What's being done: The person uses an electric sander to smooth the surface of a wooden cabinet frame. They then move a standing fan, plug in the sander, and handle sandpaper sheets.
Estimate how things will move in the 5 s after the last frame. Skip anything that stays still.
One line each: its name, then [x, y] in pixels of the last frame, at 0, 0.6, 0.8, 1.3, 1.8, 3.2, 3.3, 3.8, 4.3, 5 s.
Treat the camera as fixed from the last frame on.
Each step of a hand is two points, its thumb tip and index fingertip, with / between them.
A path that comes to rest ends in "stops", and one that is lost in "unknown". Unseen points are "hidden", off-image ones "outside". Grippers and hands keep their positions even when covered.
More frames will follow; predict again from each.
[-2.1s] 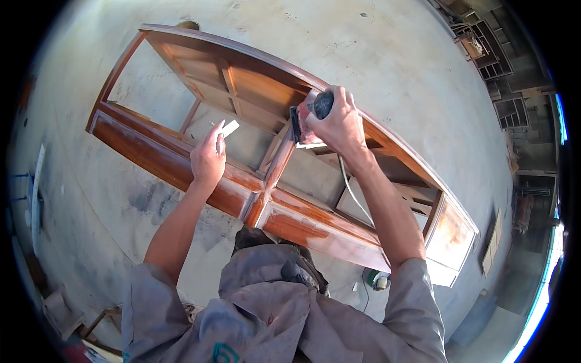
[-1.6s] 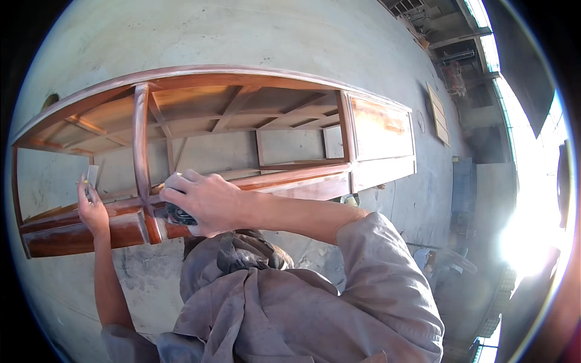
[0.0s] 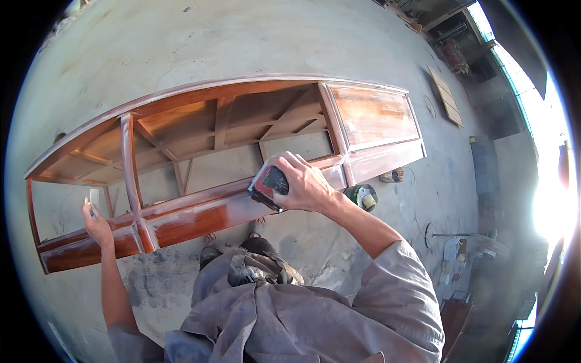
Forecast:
red and black electric sander: [270, 186] [334, 114] [332, 100] [346, 189] [294, 205] [340, 194] [339, 193] [236, 235] [163, 257] [197, 243]
small folded sandpaper piece: [93, 198] [102, 207] [103, 208] [100, 202] [109, 197] [108, 197] [108, 198] [117, 193] stops
left hand: [94, 207]/[86, 198] [102, 215]/[93, 210] [101, 216]/[93, 211] [100, 212]/[92, 204] [107, 205]/[100, 197] [109, 204]/[102, 196] [109, 205]/[102, 197] [116, 201]/[108, 192] stops
right hand: [271, 194]/[268, 166] [338, 109]/[344, 96] [335, 94]/[342, 85] [352, 192]/[359, 170] [296, 211]/[310, 187] [346, 194]/[358, 176] [345, 194]/[354, 176] [251, 244]/[236, 222] [184, 267]/[155, 254] [222, 259]/[193, 243]

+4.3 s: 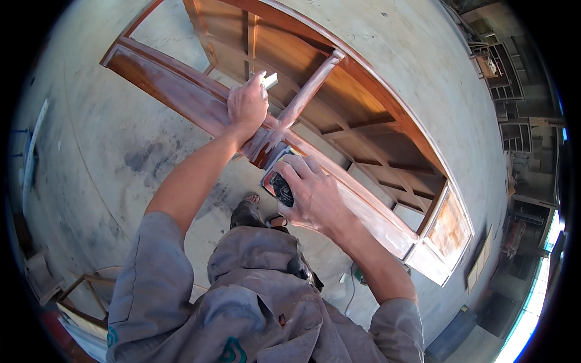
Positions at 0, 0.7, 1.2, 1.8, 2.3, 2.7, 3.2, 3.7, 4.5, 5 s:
red and black electric sander: [281, 180] [317, 198] [340, 212] [338, 209] [400, 252] [338, 214] [221, 147] [131, 85] [121, 75] [98, 59]
small folded sandpaper piece: [269, 82] [267, 81] [264, 81] [253, 77] [248, 77] [263, 78] [133, 187] [133, 228] [119, 166] [98, 128]
left hand: [262, 89]/[262, 74] [260, 88]/[261, 73] [254, 86]/[256, 71] [245, 81]/[246, 67] [241, 82]/[243, 69] [252, 85]/[250, 70] [131, 194]/[127, 186] [133, 229]/[129, 226] [115, 168]/[113, 163] [94, 132]/[93, 127]
right hand: [287, 204]/[281, 172] [320, 227]/[320, 197] [332, 235]/[346, 208] [317, 225]/[340, 201] [400, 259]/[415, 251] [340, 226]/[357, 204] [228, 159]/[227, 126] [137, 91]/[135, 67] [121, 93]/[121, 66] [96, 73]/[98, 53]

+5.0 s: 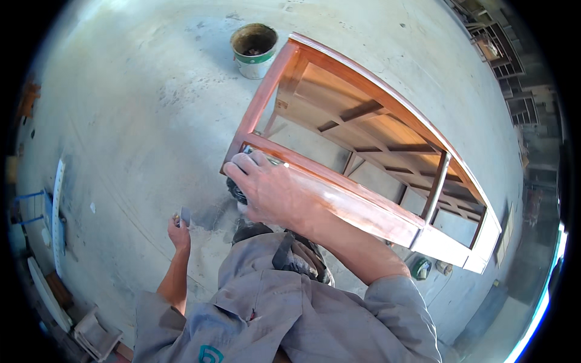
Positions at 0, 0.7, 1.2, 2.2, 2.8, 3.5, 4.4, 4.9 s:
red and black electric sander: [241, 181] [380, 232] [412, 241] [407, 248] [386, 225] [324, 189] [421, 228] [280, 163]
small folded sandpaper piece: [185, 217] [205, 95] [217, 88] [217, 91] [214, 93] [235, 99] [189, 226] [210, 191]
left hand: [182, 222]/[176, 215] [197, 106]/[189, 94] [211, 97]/[206, 84] [213, 97]/[208, 86] [210, 100]/[206, 88] [229, 106]/[223, 94] [185, 225]/[182, 219] [201, 195]/[198, 187]
right hand: [246, 202]/[237, 173] [374, 249]/[387, 227] [410, 248]/[426, 236] [403, 254]/[419, 241] [382, 240]/[400, 219] [330, 199]/[333, 170] [425, 232]/[433, 215] [284, 170]/[300, 141]

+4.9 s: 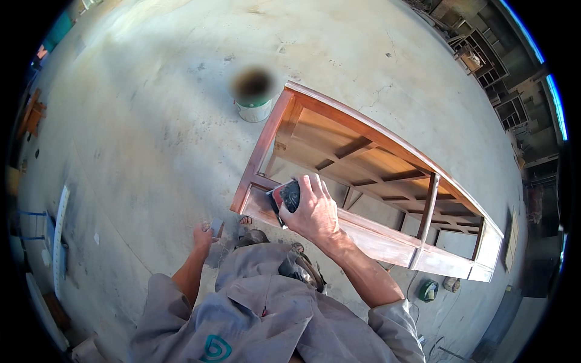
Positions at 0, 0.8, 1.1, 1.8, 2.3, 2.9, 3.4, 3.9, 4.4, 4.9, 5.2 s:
red and black electric sander: [285, 200] [282, 100] [252, 141] [250, 155] [291, 92] [297, 81] [415, 147] [455, 181] [364, 116] [272, 109] [241, 183]
small folded sandpaper piece: [217, 228] [189, 245] [189, 239] [194, 239] [192, 238] [189, 224] [192, 247] [199, 270] [200, 257] [195, 263] [196, 250]
left hand: [209, 231]/[206, 224] [182, 245]/[182, 241] [183, 240]/[183, 235] [188, 240]/[188, 235] [187, 240]/[186, 234] [185, 226]/[184, 218] [187, 243]/[184, 238] [198, 262]/[197, 258] [195, 257]/[192, 252] [189, 265]/[189, 260] [189, 251]/[189, 245]
right hand: [289, 205]/[301, 180] [283, 90]/[303, 81] [253, 142]/[269, 122] [252, 163]/[265, 140] [295, 87]/[312, 75] [300, 76]/[319, 69] [420, 141]/[433, 140] [462, 175]/[470, 178] [365, 104]/[382, 98] [269, 101]/[287, 82] [241, 199]/[244, 172]

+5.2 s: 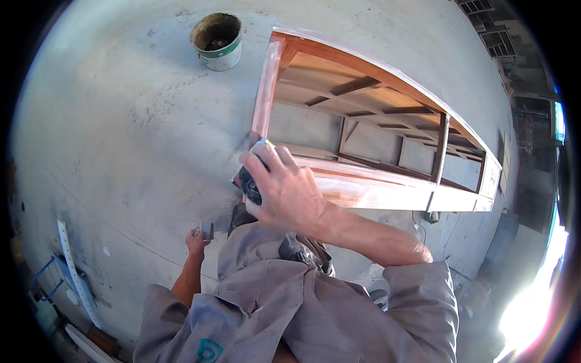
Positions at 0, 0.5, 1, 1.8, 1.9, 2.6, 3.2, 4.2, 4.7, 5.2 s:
red and black electric sander: [251, 175] [364, 216] [367, 291] [402, 304] [403, 303] [403, 273] [391, 249] [393, 244] stops
small folded sandpaper piece: [207, 231] [205, 215] [272, 204] [470, 209] [471, 209] [481, 190] [491, 179] [489, 191] [487, 188] [484, 185]
orange plug and socket on black cord: hidden hidden [380, 197] [380, 197] [380, 197] [380, 197] [380, 197] [380, 197] [381, 194] [396, 228]
left hand: [201, 235]/[198, 228] [203, 213]/[203, 208] [283, 205]/[285, 196] [468, 207]/[473, 208] [471, 205]/[475, 206] [480, 189]/[485, 187] [487, 181]/[491, 176] [485, 195]/[491, 186] unknown
right hand: [257, 194]/[251, 162] [356, 237]/[371, 216] [363, 295]/[374, 289] [400, 306]/[405, 310] [401, 306]/[405, 311] [405, 274]/[404, 279] [390, 248]/[390, 254] [377, 222]/[377, 217] [373, 193]/[374, 188] [387, 225]/[387, 225]

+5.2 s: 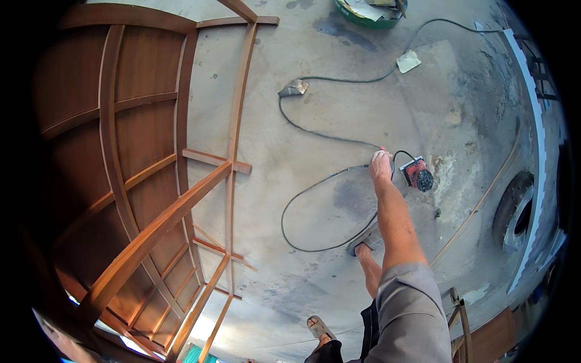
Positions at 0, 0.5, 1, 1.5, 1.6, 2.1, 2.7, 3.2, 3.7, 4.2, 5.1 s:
small folded sandpaper piece: [41, 284] [46, 276] [55, 265] [508, 216] [522, 197] hidden hidden hidden hidden hidden hidden
orange plug and socket on black cord: [381, 158] [396, 172] hidden hidden hidden hidden hidden hidden hidden hidden hidden
right hand: [372, 166]/[375, 159] [386, 302]/[385, 297] [416, 329]/[413, 323] [509, 220]/[501, 216] [524, 198]/[516, 194] [552, 157]/[544, 159] unknown

